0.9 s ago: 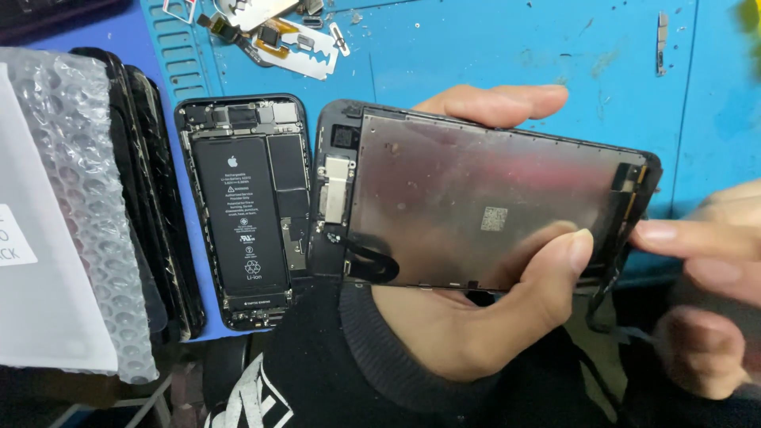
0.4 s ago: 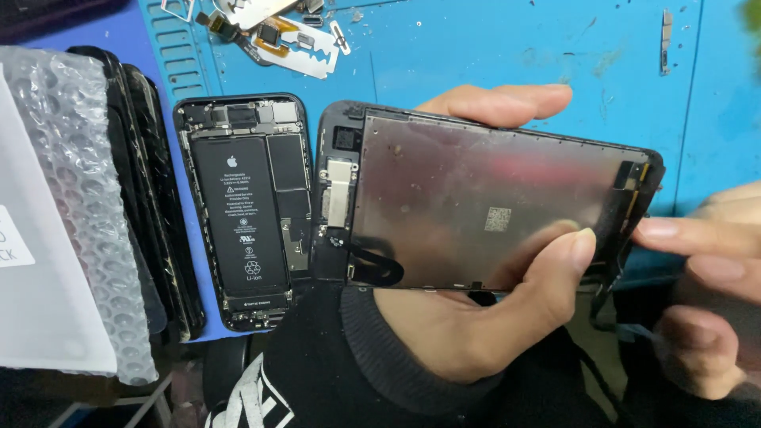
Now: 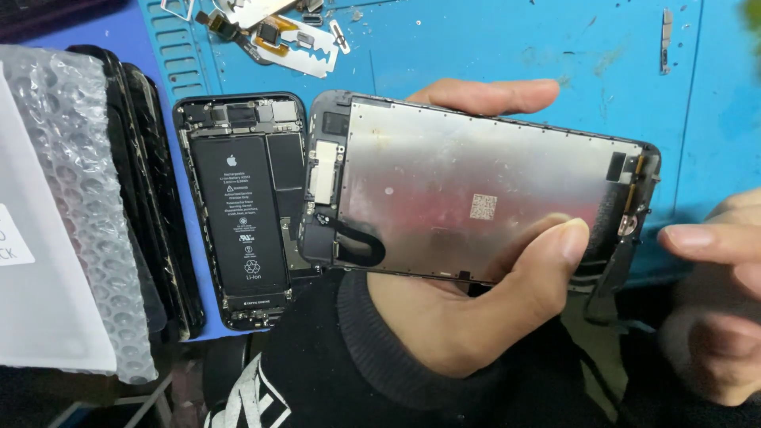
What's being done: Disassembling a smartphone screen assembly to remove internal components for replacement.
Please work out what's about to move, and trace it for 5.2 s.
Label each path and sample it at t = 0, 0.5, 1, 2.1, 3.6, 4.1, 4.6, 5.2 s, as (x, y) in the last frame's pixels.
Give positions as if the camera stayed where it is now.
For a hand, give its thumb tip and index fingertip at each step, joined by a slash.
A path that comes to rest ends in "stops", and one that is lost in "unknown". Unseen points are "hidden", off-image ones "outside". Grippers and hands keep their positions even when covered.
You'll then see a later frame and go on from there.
detached black iPhone screen assembly with metal backplate: (476, 194) (487, 206) (489, 195) (483, 182) (485, 195) (502, 215) (523, 240) (507, 315)
left hand: (570, 248)/(527, 120) (573, 254)/(530, 140) (571, 256)/(529, 152) (561, 247)/(526, 135) (568, 255)/(528, 131) (600, 266)/(528, 133) (632, 295)/(551, 152) (626, 385)/(549, 193)
right hand: (714, 338)/(733, 303) (639, 306)/(691, 244) (702, 341)/(698, 247) (747, 324)/(717, 257) unknown

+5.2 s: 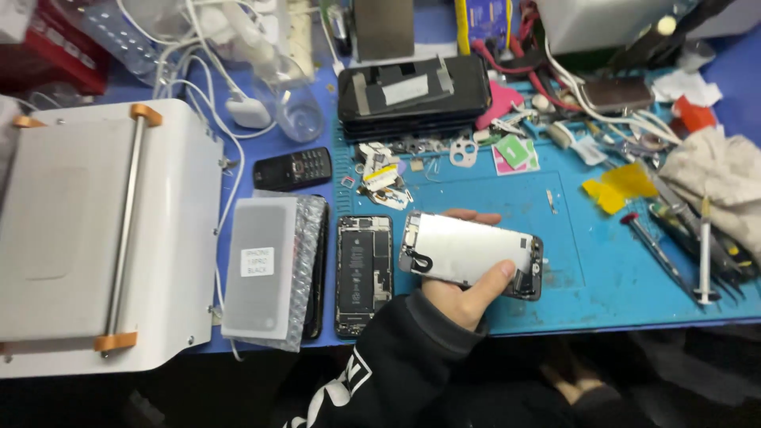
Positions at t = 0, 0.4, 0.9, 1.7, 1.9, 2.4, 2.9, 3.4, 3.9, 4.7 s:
detached black iPhone screen assembly with metal backplate: (471, 254) (494, 274) (488, 300) (492, 260) (488, 260) (482, 262) (496, 267) (496, 266) (518, 293) (504, 253)
left hand: (507, 269)/(478, 218) (512, 274)/(501, 231) (444, 253)/(518, 280) (478, 247)/(475, 231) (471, 245)/(465, 231) (478, 244)/(468, 237) (482, 253)/(478, 242) (484, 245)/(474, 232) (482, 246)/(483, 234) (485, 240)/(480, 233)
right hand: (553, 386)/(549, 366) (611, 283)/(628, 233) (540, 306)/(537, 287) (531, 239)/(543, 234) (527, 244)/(547, 235) (511, 244)/(530, 224) (521, 253)/(544, 232) (534, 230)/(551, 211) (569, 244)/(572, 224) (564, 238)/(571, 233)

